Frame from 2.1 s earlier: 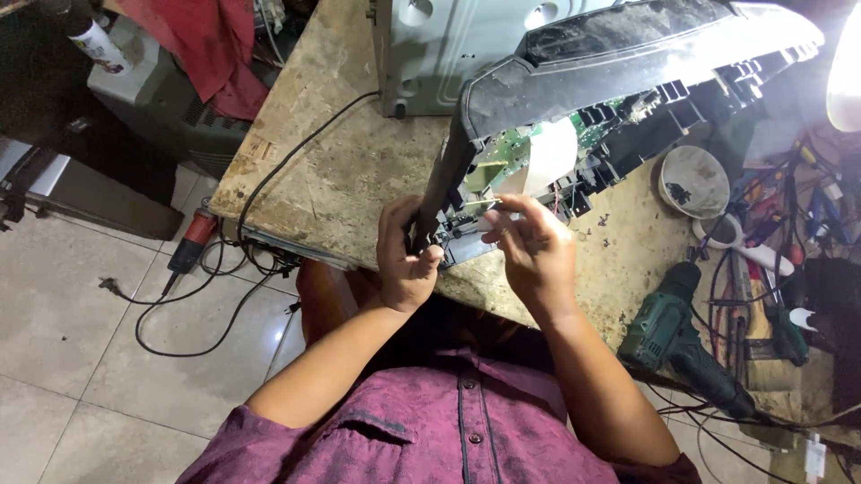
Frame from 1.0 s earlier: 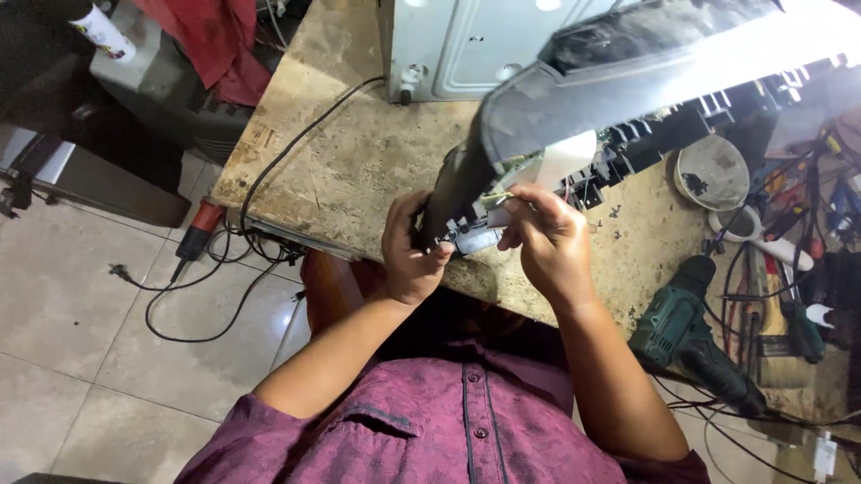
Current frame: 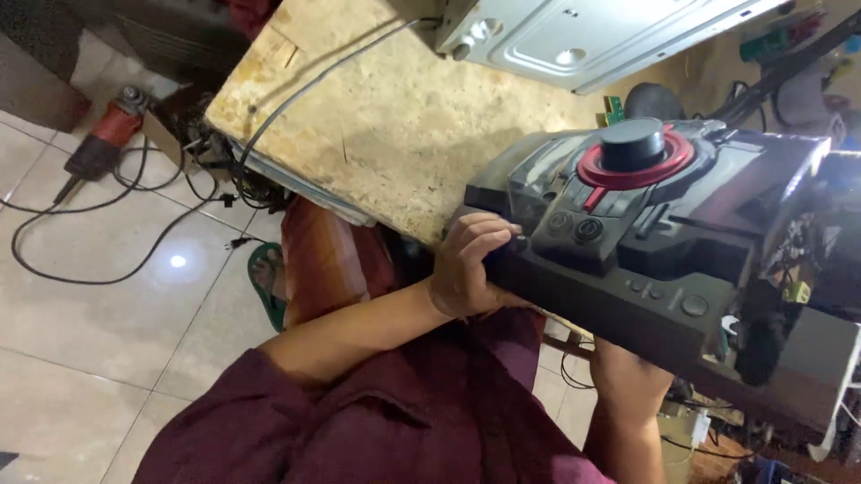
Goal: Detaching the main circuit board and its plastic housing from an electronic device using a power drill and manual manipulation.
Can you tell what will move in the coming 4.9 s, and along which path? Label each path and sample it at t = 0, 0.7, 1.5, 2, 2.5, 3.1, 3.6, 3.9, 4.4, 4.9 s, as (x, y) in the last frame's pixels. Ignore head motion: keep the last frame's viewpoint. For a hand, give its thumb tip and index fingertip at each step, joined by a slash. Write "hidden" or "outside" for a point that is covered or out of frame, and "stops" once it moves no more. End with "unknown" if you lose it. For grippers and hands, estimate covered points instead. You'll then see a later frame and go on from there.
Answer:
black stereo front panel with green circuit board: (652, 242) (667, 265) (653, 356) (632, 353) (627, 339) (670, 381) (709, 358) (596, 330) (460, 230) (457, 206)
left hand: (540, 308)/(507, 234) (520, 331)/(479, 250) (541, 413)/(536, 366) (564, 384)/(576, 404) (576, 386)/(583, 396) (529, 399)/(535, 384) (542, 399)/(523, 388) (527, 390)/(472, 316) (438, 341)/(405, 273) (395, 302)/(378, 222)
right hand: (601, 319)/(586, 303) (612, 324)/(653, 293) outside/(718, 391) (724, 440)/(706, 397) (712, 432)/(698, 395) outside/(730, 402) outside/(762, 362) outside/(695, 384) (512, 333)/(502, 324) (448, 255)/(427, 225)

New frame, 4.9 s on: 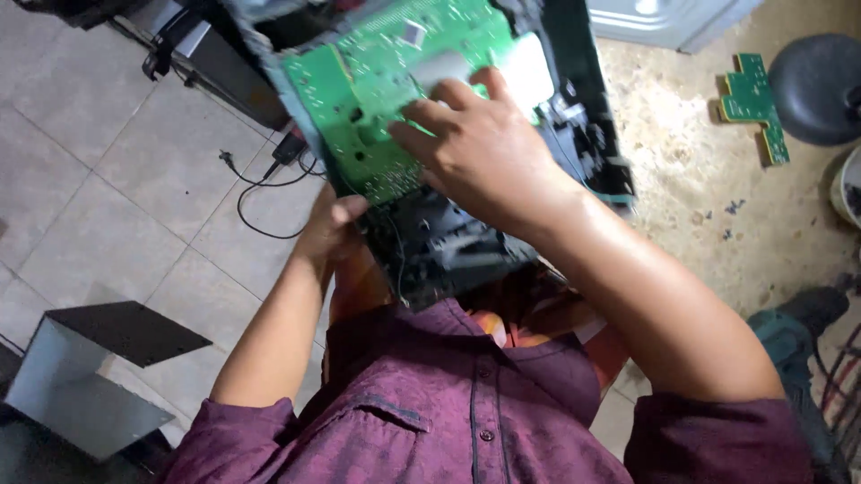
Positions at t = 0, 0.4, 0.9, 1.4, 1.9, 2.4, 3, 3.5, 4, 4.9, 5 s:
black stereo front panel with green circuit board: (437, 121) (467, 177) (524, 196) (556, 191) (559, 181) (561, 172) (560, 177) (566, 175) (564, 174) (574, 181) (579, 179)
left hand: (369, 200)/(383, 142) (379, 246)/(395, 180) (428, 206)/(454, 153) (440, 183)/(466, 138) (457, 161)/(487, 129) (452, 145)/(469, 152) (456, 149)/(457, 182) (461, 148)/(450, 185) (459, 149)/(453, 183) (467, 177)/(479, 169) (475, 180)/(488, 173)
right hand: (417, 161)/(394, 127) (439, 260)/(435, 197) (477, 269)/(491, 243) (491, 206)/(511, 173) (510, 195)/(509, 178) (507, 190)/(509, 183) (511, 189)/(510, 182) (513, 189)/(510, 181) (510, 190)/(509, 183) (526, 187)/(531, 178) (537, 186)/(540, 176)

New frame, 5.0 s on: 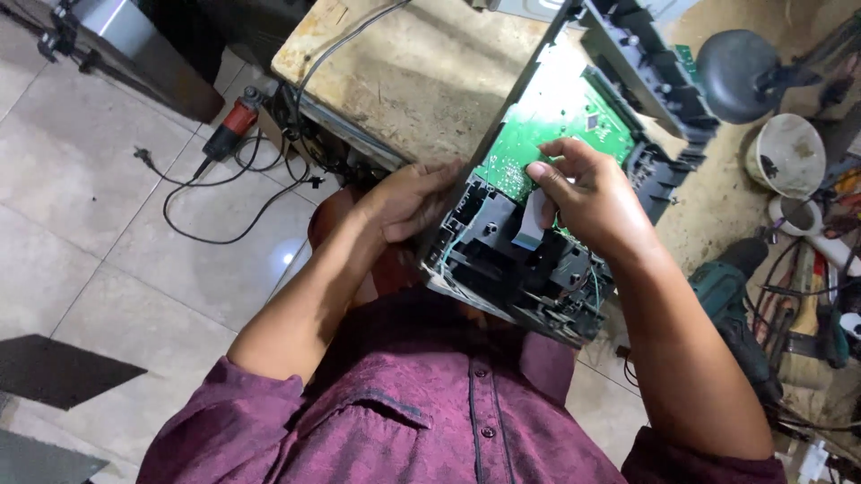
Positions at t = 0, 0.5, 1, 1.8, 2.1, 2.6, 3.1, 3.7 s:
black stereo front panel with green circuit board: (565, 161) (575, 159) (580, 163) (594, 165) (610, 172) (613, 144) (658, 110) (643, 107)
left hand: (464, 167)/(473, 160) (488, 183)/(494, 180) (489, 186)/(494, 193) (530, 255)/(501, 235) (586, 266)/(595, 247) (639, 198)/(649, 164) (716, 132)/(705, 91) (721, 125)/(710, 94)
right hand: (532, 168)/(531, 159) (557, 171)/(546, 148) (557, 175)/(551, 146) (593, 305)/(577, 287) (641, 295)/(655, 287) (622, 219)/(594, 212) (679, 167)/(653, 182) (676, 170)/(656, 184)

